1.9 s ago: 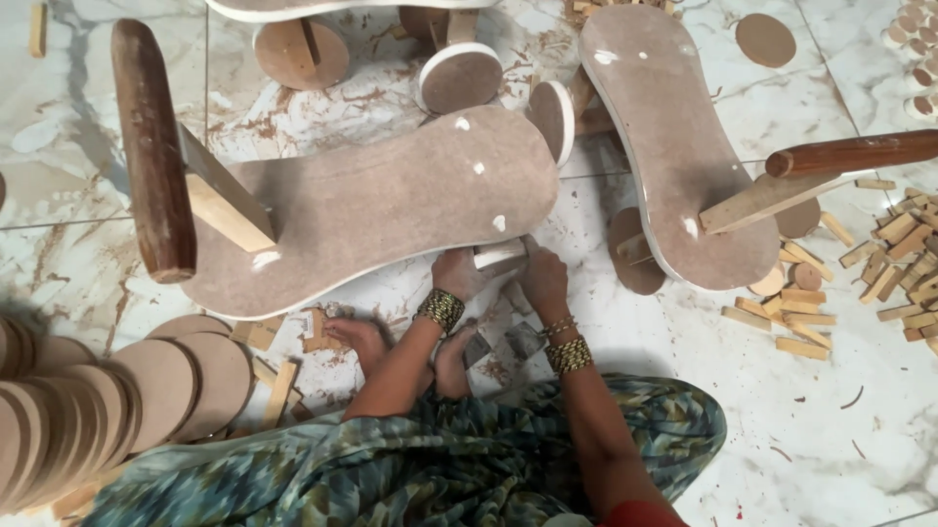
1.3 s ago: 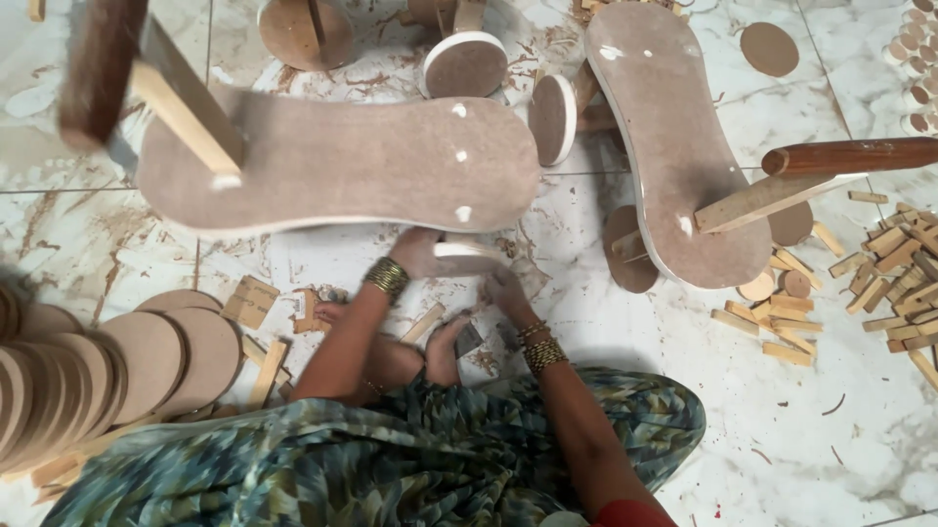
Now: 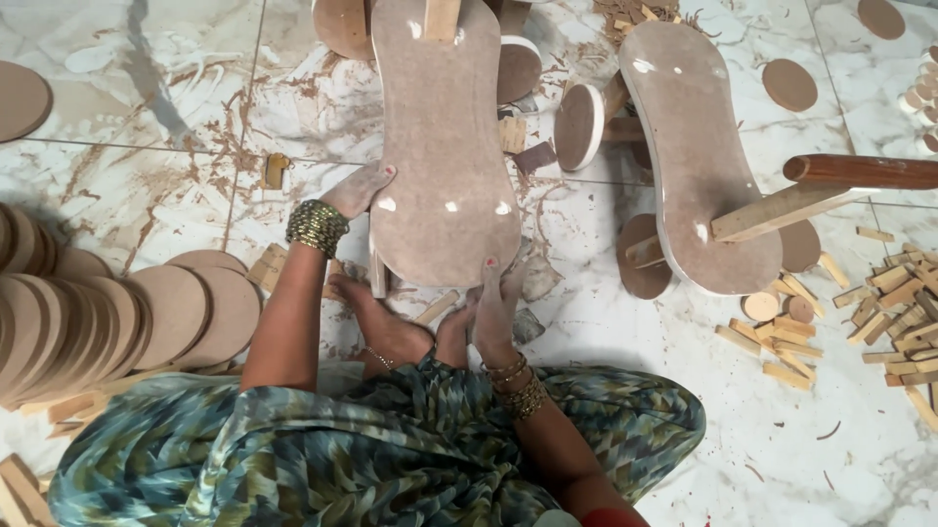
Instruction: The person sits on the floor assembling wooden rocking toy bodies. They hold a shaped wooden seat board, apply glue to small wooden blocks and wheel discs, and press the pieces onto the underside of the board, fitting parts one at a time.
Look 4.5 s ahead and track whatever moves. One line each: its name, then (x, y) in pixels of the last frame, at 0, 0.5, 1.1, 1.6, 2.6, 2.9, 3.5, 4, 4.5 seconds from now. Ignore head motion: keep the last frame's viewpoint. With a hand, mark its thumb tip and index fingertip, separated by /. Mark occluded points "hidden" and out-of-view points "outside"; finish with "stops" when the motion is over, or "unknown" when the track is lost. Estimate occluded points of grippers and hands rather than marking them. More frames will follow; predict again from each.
wooden ride-on toy with brown handlebar: (441, 129) (445, 141) (453, 145) (452, 142) (444, 120) (441, 119) (442, 123) stops
left hand: (402, 166)/(406, 153) (406, 180)/(386, 168) (411, 182)/(396, 173) (411, 183)/(397, 176) (400, 145)/(391, 145) (405, 150)/(376, 131) (402, 158)/(399, 166) (405, 166)/(394, 170) (396, 166)/(382, 164)
right hand: (493, 262)/(493, 244) (514, 176)/(501, 148) (490, 162)/(496, 131) (505, 242)/(507, 205) (496, 249)/(503, 237) (523, 235)/(525, 226) (493, 239)/(501, 225) (511, 218)/(509, 215) (478, 205)/(487, 202)

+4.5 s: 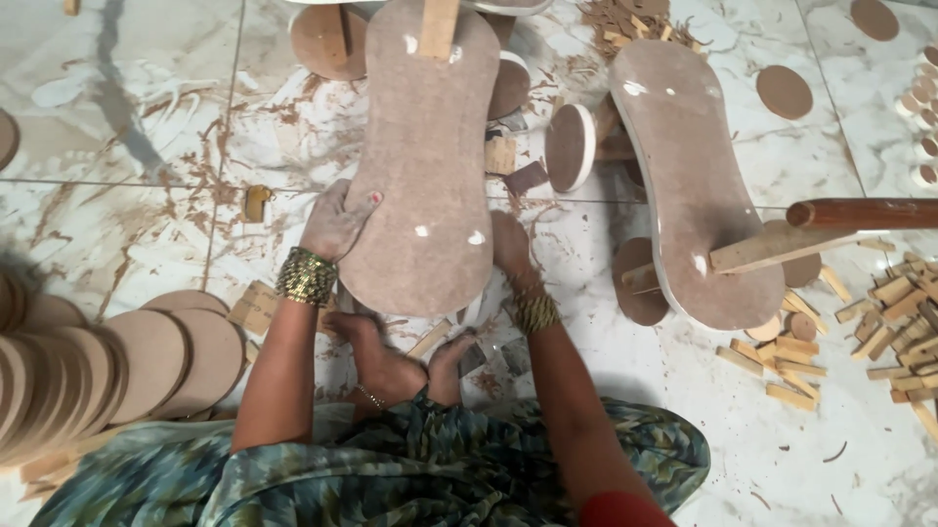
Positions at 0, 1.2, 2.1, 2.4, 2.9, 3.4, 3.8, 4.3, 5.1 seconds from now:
wooden ride-on toy with brown handlebar: (425, 152) (424, 170) (422, 169) (421, 171) (426, 166) (428, 163) (428, 163) (422, 151) (434, 162)
small grey sandpaper piece: hidden hidden hidden hidden hidden (492, 241) (497, 198) (503, 146) (565, 133)
left hand: (380, 194)/(366, 190) (370, 205)/(362, 213) (370, 198)/(363, 205) (370, 203)/(360, 213) (376, 189)/(368, 199) (362, 194)/(352, 192) (360, 193)/(353, 187) (365, 166)/(357, 174) (413, 270)/(416, 199)
right hand: (468, 226)/(477, 222) (464, 238)/(472, 236) (466, 236)/(464, 227) (468, 249)/(474, 241) (480, 263)/(476, 260) (493, 248)/(497, 214) (508, 147)/(504, 107) (481, 137)/(500, 116) (546, 165)/(563, 157)

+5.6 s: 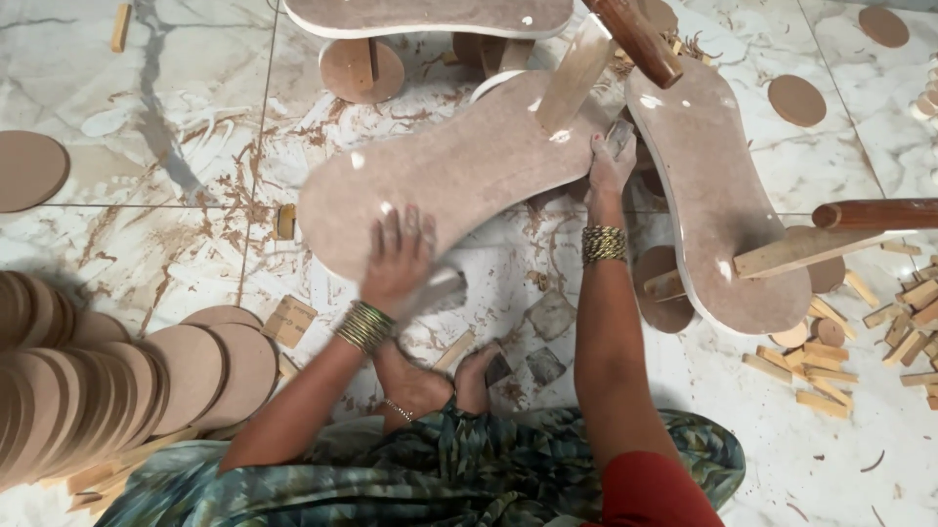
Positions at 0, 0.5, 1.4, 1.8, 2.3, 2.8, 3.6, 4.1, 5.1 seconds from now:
wooden ride-on toy with brown handlebar: (454, 168) (410, 162) (411, 175) (435, 168) (426, 173) (446, 189) (406, 213) stops
small grey sandpaper piece: (619, 138) (548, 265) hidden hidden hidden hidden hidden hidden hidden
left hand: (458, 280)/(425, 216) (310, 169)/(280, 107) (525, 232)/(512, 201) (482, 260)/(480, 223) (482, 253)/(465, 221) (423, 283)/(429, 234) (330, 248)/(306, 213) (318, 244)/(297, 203) (339, 242)/(309, 201)
right hand: (593, 129)/(610, 114) (520, 257)/(555, 251) (551, 185)/(544, 192) (535, 266)/(541, 245) (483, 177)/(487, 179) (477, 222)/(461, 230) (550, 232)/(564, 208) (459, 217)/(470, 177) (547, 196)/(562, 166)

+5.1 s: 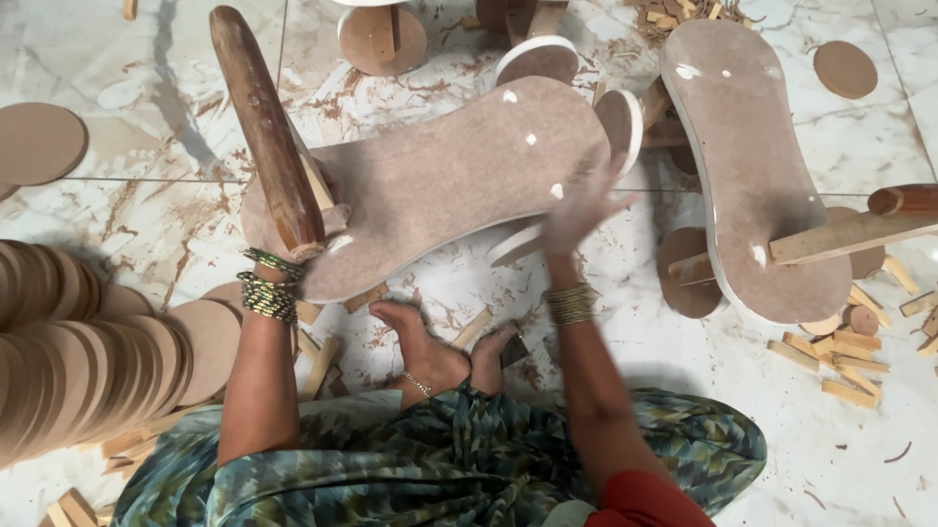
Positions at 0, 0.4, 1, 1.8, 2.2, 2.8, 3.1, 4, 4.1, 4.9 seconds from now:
small grey sandpaper piece: hidden hidden hidden (569, 219) (567, 213) (563, 203) (558, 198) (565, 198) stops
right hand: (571, 172)/(588, 140) (489, 209)/(502, 176) (585, 186)/(606, 159) (571, 225)/(573, 195) (566, 225)/(568, 200) (561, 224)/(559, 197) (547, 213)/(552, 210) (564, 198)/(565, 200) (565, 203)/(570, 191) (564, 195)/(569, 200)

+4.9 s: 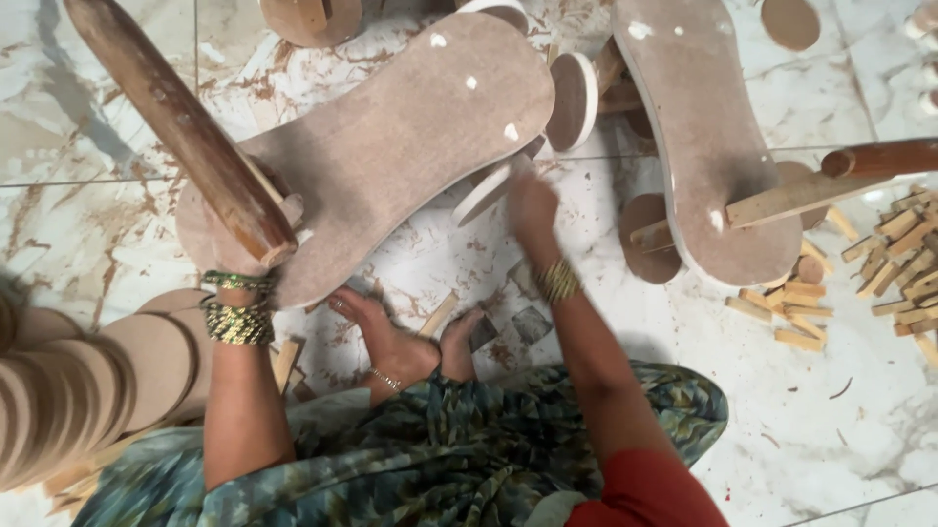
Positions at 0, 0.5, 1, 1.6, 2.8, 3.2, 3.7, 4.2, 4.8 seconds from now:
wooden ride-on toy with brown handlebar: (375, 155) (376, 159) (385, 149) (383, 150) (386, 152) (345, 146) (310, 152) stops
small grey sandpaper piece: (522, 173) (522, 176) (528, 147) (531, 145) (522, 150) (523, 178) (497, 219) hidden hidden
left hand: (303, 206)/(267, 168) (307, 212)/(265, 174) (318, 209)/(304, 188) (331, 198)/(287, 171) (329, 205)/(293, 182) (250, 174)/(207, 146) (436, 262)/(396, 218) (486, 193)/(445, 162) (480, 184)/(452, 167)
right hand: (522, 165)/(526, 170) (523, 184)/(524, 177) (512, 159)/(517, 158) (524, 155)/(524, 132) (513, 153)/(513, 143) (520, 169)/(516, 168) (493, 222)/(503, 202) (476, 183)/(471, 182) (485, 166)/(466, 170)

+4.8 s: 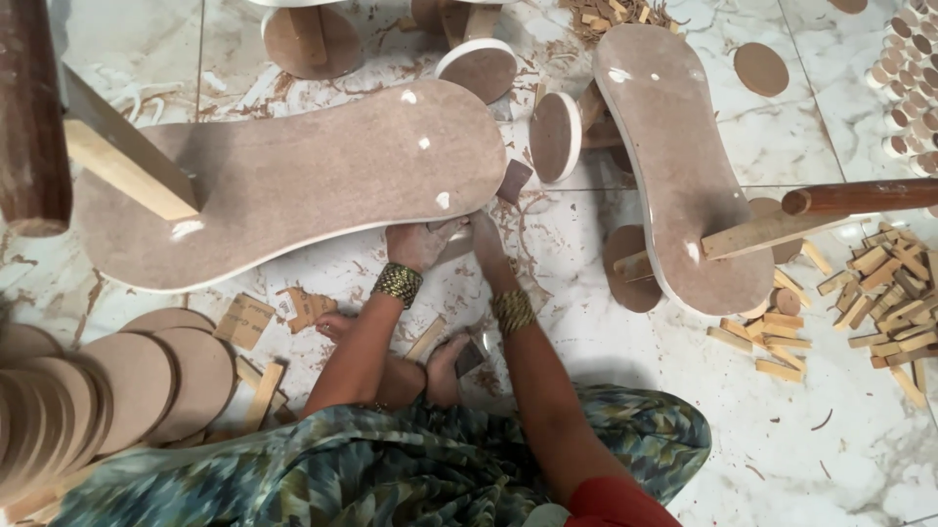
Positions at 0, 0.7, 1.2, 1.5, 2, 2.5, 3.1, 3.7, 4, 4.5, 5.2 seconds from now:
wooden ride-on toy with brown handlebar: (300, 179) (302, 182) (298, 185) (311, 166) (325, 153) (324, 160) (208, 142) (171, 127) stops
wooden ride-on toy with reddish handlebar: (679, 167) (679, 167) (679, 167) (679, 167) (679, 167) (679, 167) (679, 167) (679, 167) (676, 157) (582, 175) (536, 174)
left hand: (469, 213)/(442, 195) (470, 221)/(441, 198) (469, 230)/(437, 197) (461, 251)/(438, 209) (447, 242)/(422, 226) (441, 250)/(416, 227) (322, 240)/(318, 218) (263, 207)/(275, 211) (251, 195)/(261, 189) (271, 168)/(260, 148) (475, 202)/(431, 143)
right hand: (475, 195)/(456, 199) (480, 203)/(460, 207) (477, 213)/(458, 214) (471, 255)/(456, 249) (501, 216)/(519, 188) (502, 231)/(521, 202) (416, 144)/(418, 121) (831, 256)/(848, 238) (769, 213)/(749, 194) (537, 155)/(560, 140) (440, 182)/(476, 167)

